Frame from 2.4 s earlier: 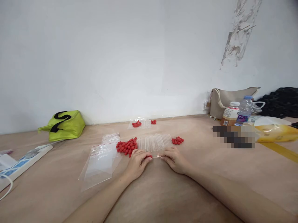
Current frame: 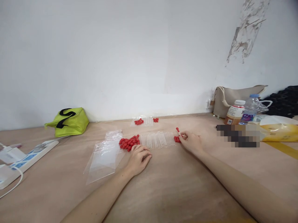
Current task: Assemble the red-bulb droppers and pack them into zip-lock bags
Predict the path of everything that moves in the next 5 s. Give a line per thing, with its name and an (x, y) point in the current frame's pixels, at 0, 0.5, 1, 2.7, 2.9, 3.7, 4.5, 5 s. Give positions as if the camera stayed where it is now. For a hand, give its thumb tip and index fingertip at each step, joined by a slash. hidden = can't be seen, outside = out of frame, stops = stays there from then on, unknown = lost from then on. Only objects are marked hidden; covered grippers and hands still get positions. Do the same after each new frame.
right hand: (181, 136)/(180, 135) (178, 138)/(179, 138) (182, 135)/(181, 135) (165, 154)/(163, 153) (165, 153)/(164, 153) (164, 152)/(158, 150) (162, 156)/(158, 156) (162, 157)/(160, 157)

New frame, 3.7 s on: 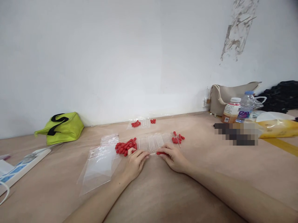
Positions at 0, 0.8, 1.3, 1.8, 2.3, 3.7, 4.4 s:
red rubber bulb: (159, 153) (160, 158) (160, 158) (160, 159) (160, 147) (176, 132) (176, 132)
clear glass dropper tube: (152, 154) (153, 159) (154, 159) (153, 159) (153, 152) (179, 140) (179, 140)
left hand: (147, 156)/(151, 154) (149, 159)/(153, 159) (150, 160)/(153, 160) (151, 161)/(154, 161) (152, 156)/(154, 154) (152, 161)/(149, 165) (140, 154)/(144, 154)
right hand: (162, 155)/(156, 153) (160, 159)/(156, 159) (160, 161)/(158, 161) (159, 161)/(157, 161) (156, 153)/(157, 146) (182, 137)/(184, 138) (182, 132)/(183, 134)

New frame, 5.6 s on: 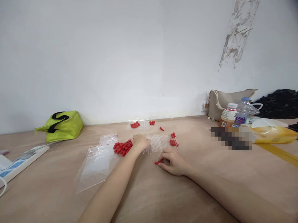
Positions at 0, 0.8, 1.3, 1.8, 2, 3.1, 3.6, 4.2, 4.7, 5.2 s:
red rubber bulb: (158, 162) (158, 156) (159, 158) (160, 161) (160, 161) (167, 131) (177, 134) (175, 134) hidden hidden
clear glass dropper tube: hidden (150, 156) (152, 159) (153, 162) (153, 162) (168, 144) (179, 141) (178, 141) hidden hidden
red rubber bulb: (162, 129) (162, 129) (162, 129) (162, 129) (162, 129) (162, 129) (162, 129) (162, 129) (152, 133) (145, 141)
left hand: (147, 141)/(145, 143) (144, 159)/(149, 157) (147, 161)/(152, 159) (148, 163)/(153, 161) (149, 163)/(154, 162) (149, 161)/(151, 158) (148, 162)/(151, 161) (147, 162)/(151, 162) (147, 162)/(151, 161) (140, 155)/(141, 156)
right hand: (162, 164)/(160, 163) (161, 159)/(158, 158) (158, 161)/(155, 160) (158, 163)/(157, 164) (157, 164)/(157, 164) (166, 135)/(165, 133) (175, 135)/(177, 137) (173, 132)/(172, 132) (158, 135)/(158, 135) (161, 141)/(157, 139)

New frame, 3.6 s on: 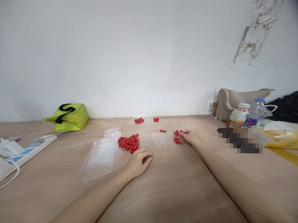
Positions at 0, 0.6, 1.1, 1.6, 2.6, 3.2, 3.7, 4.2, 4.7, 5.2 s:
red rubber bulb: (163, 131) (163, 131) (162, 130) (165, 138) (170, 154) (164, 154) (164, 157) (164, 161) (164, 161) (164, 148)
clear glass dropper tube: hidden hidden hidden hidden hidden (156, 154) (156, 157) (156, 161) (156, 161) (155, 153)
left hand: (152, 157)/(154, 157) (151, 158)/(154, 157) (151, 158)/(155, 157) (144, 150)/(145, 151) (148, 136)/(147, 136) (150, 156)/(153, 155) (152, 159)/(155, 159) (153, 161)/(157, 161) (154, 161)/(157, 163) (154, 155)/(153, 153)
right hand: (179, 133)/(182, 135) (178, 129)/(176, 130) (162, 131)/(162, 132) (166, 137)/(161, 135) (167, 155)/(165, 155) (165, 156)/(158, 154) (164, 158)/(160, 159) (162, 163)/(161, 163) (160, 163)/(159, 163) (159, 153)/(159, 152)

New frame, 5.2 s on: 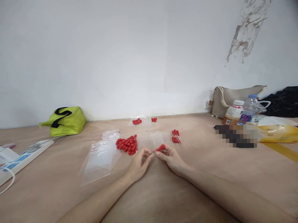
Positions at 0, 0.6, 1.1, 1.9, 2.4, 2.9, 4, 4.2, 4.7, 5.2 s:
red rubber bulb: (161, 148) (182, 131) (180, 132) stops
clear glass dropper tube: (153, 153) (184, 139) stops
red rubber bulb: hidden hidden hidden (174, 135) (162, 160) (163, 160) (163, 160) (163, 159) (162, 154) (161, 156)
clear glass dropper tube: hidden hidden hidden hidden hidden hidden hidden (155, 133) (153, 155) (153, 156)
left hand: (152, 155)/(151, 154) (151, 159)/(152, 156) (151, 160)/(152, 160) (151, 161)/(152, 164) (148, 141)/(148, 142) (153, 139)/(150, 138) (156, 138)/(153, 137) (156, 135)/(153, 137) (147, 156)/(148, 158) (148, 157)/(150, 159)
right hand: (157, 153)/(157, 152) (182, 133)/(182, 133) (181, 134)/(180, 133) (172, 139)/(172, 137) (162, 161)/(163, 162) (163, 161)/(161, 161) (163, 162)/(160, 161) (164, 159)/(161, 160) (164, 156)/(160, 153) (161, 159)/(157, 157)

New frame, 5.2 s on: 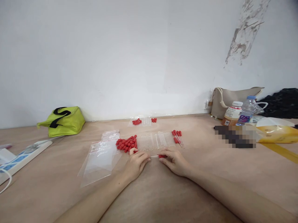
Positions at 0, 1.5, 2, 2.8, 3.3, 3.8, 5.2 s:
red rubber bulb: (162, 157) (163, 162) (179, 125) (183, 132) (184, 133) hidden (187, 134)
clear glass dropper tube: (154, 157) (156, 162) (179, 139) (185, 140) (186, 140) hidden (188, 141)
left hand: (149, 158)/(150, 160) (152, 163)/(153, 166) (153, 161)/(156, 161) (153, 162)/(154, 164) (153, 162)/(155, 164) (153, 162)/(155, 165) (157, 138)/(153, 137)
right hand: (162, 159)/(158, 158) (161, 164)/(159, 164) (178, 128)/(176, 123) (182, 131)/(182, 130) (184, 137)/(185, 136) (181, 142)/(181, 141) (166, 161)/(161, 160)

